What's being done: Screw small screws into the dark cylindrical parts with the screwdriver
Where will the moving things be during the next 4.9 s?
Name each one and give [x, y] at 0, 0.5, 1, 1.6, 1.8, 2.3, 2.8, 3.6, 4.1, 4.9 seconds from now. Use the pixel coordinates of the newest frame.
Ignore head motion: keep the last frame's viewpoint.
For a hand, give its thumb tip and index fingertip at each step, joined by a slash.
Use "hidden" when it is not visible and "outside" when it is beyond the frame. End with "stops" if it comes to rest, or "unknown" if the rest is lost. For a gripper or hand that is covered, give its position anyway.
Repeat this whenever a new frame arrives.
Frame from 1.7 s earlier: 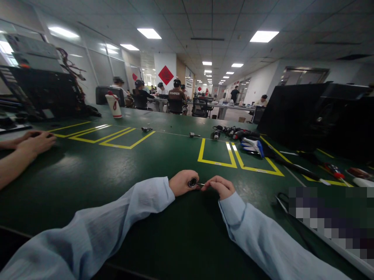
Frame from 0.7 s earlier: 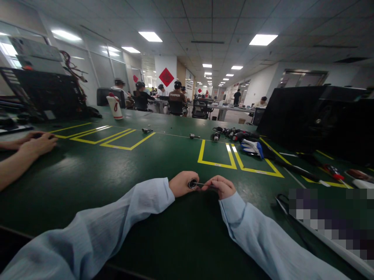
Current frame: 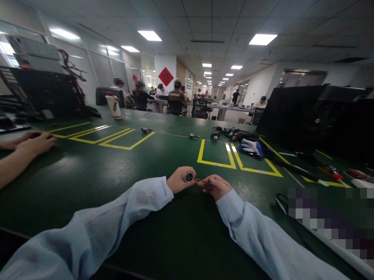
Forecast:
purple-handled screwdriver: [206, 182] [204, 183] [203, 183] [205, 183] [206, 181] [208, 173] [202, 174] [235, 159] [234, 160] [208, 182]
left hand: [197, 182]/[193, 181] [198, 181]/[193, 179] [197, 176]/[191, 177] [198, 177]/[195, 176] [196, 174]/[195, 176] [201, 182]/[199, 182] [195, 182]/[200, 171] [200, 187]/[204, 171] [201, 186]/[204, 173] [198, 190]/[203, 182]
right hand: [209, 179]/[206, 182] [207, 183]/[201, 186] [203, 185]/[200, 185] [208, 182]/[204, 186] [211, 180]/[206, 185] [207, 173]/[205, 175] [195, 175]/[198, 172] [233, 159]/[236, 159] [231, 161]/[233, 160] [200, 186]/[204, 180]

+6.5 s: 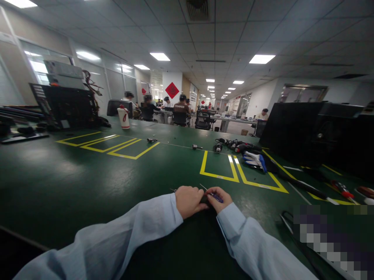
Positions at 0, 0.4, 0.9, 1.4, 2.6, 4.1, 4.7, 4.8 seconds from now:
purple-handled screwdriver: [213, 194] [213, 188] [222, 194] [218, 196] [216, 195] [211, 192] [216, 194] [216, 194]
left hand: [208, 207]/[200, 199] [201, 201]/[202, 193] [194, 195]/[199, 190] [195, 196]/[199, 190] [200, 195]/[202, 192] [197, 192]/[199, 189] [199, 196]/[202, 194] [200, 196]/[202, 195]
right hand: [208, 196]/[206, 194] [207, 189]/[206, 186] [222, 180]/[222, 193] [218, 183]/[219, 196] [216, 186]/[213, 195] [211, 184]/[210, 194] [214, 184]/[213, 195] [215, 184]/[214, 195]

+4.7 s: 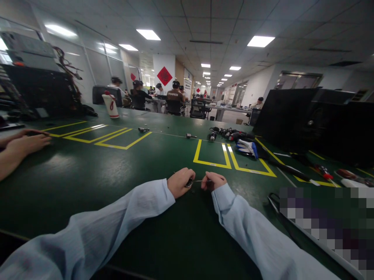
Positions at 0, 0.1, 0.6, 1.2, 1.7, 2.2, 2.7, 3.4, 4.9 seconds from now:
purple-handled screwdriver: [206, 181] [207, 181] [209, 183] [213, 187] [215, 186] [219, 185] [222, 184] [224, 179] [221, 197]
dark cylindrical part with metal rim: [189, 182] [190, 184] [190, 185] [191, 187] [192, 188] [191, 186] [190, 184] [194, 188] [195, 185]
left hand: [190, 183]/[192, 182] [190, 184]/[192, 183] [190, 186]/[193, 184] [191, 186]/[194, 184] [196, 192]/[196, 189] [195, 192]/[196, 188] [196, 192]/[194, 185] [196, 195]/[196, 185] [194, 186]/[201, 187]
right hand: [205, 172]/[203, 182] [205, 171]/[205, 182] [207, 171]/[208, 184] [209, 172]/[213, 187] [207, 172]/[213, 186] [212, 173]/[218, 186] [207, 176]/[212, 190] [210, 176]/[215, 188] [209, 186]/[211, 203]

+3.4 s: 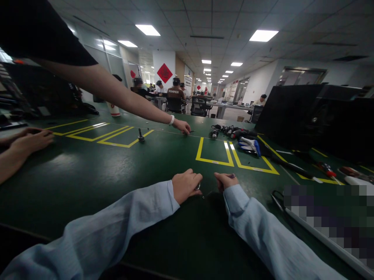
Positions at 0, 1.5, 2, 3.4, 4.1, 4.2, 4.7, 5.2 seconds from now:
purple-handled screwdriver: [228, 177] [226, 194] [226, 194] [218, 185] [219, 185] [219, 186] [222, 192] [222, 192]
left hand: [200, 192]/[200, 183] [198, 183]/[205, 185] [197, 183]/[204, 185] [205, 187]/[206, 179] [200, 189]/[204, 177] [200, 188]/[204, 176] [199, 182]/[204, 172] [199, 181]/[205, 173]
right hand: [213, 173]/[218, 185] [214, 183]/[216, 200] [215, 183]/[216, 200] [216, 172]/[215, 185] [218, 171]/[218, 185] [218, 172]/[216, 187] [213, 182]/[211, 195] [212, 182]/[212, 196]

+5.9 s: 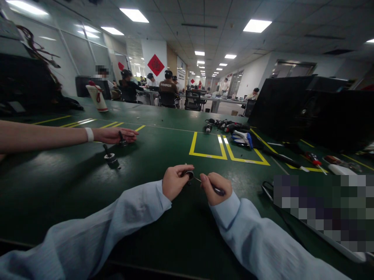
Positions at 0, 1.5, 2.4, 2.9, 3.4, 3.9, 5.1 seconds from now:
purple-handled screwdriver: [213, 187] [210, 177] [209, 190] [210, 187] [207, 181] [207, 181] [204, 190]
left hand: [190, 175]/[194, 167] [192, 177]/[192, 166] [189, 175]/[186, 170] [189, 174]/[185, 171] [186, 174]/[183, 171] [186, 174]/[183, 170] [192, 172]/[191, 165]
right hand: [204, 175]/[203, 190] [210, 166]/[208, 181] [198, 182]/[200, 192] [202, 177]/[201, 190] [203, 168]/[204, 184] [204, 167]/[204, 183] [196, 182]/[197, 191]

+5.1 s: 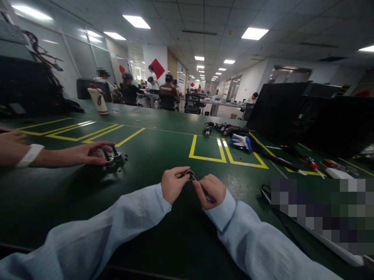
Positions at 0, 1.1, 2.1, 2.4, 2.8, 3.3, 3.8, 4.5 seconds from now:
purple-handled screwdriver: [205, 192] [204, 193] [212, 176] [212, 176] [214, 177] [205, 187] [197, 189] [198, 188]
dark cylindrical part with metal rim: [189, 175] [189, 176] [176, 148] [178, 151] [181, 159] [177, 186] [178, 184] [179, 183]
left hand: [192, 175]/[192, 167] [190, 174]/[192, 168] [179, 150]/[179, 144] [184, 155]/[181, 142] [186, 164]/[183, 160] [189, 192]/[182, 188] [188, 185]/[182, 187] [188, 184]/[182, 185]
right hand: [196, 184]/[198, 194] [195, 188]/[195, 193] [205, 168]/[205, 178] [204, 167]/[205, 177] [208, 167]/[209, 176] [204, 176]/[201, 187] [197, 180]/[194, 190] [198, 179]/[196, 188]

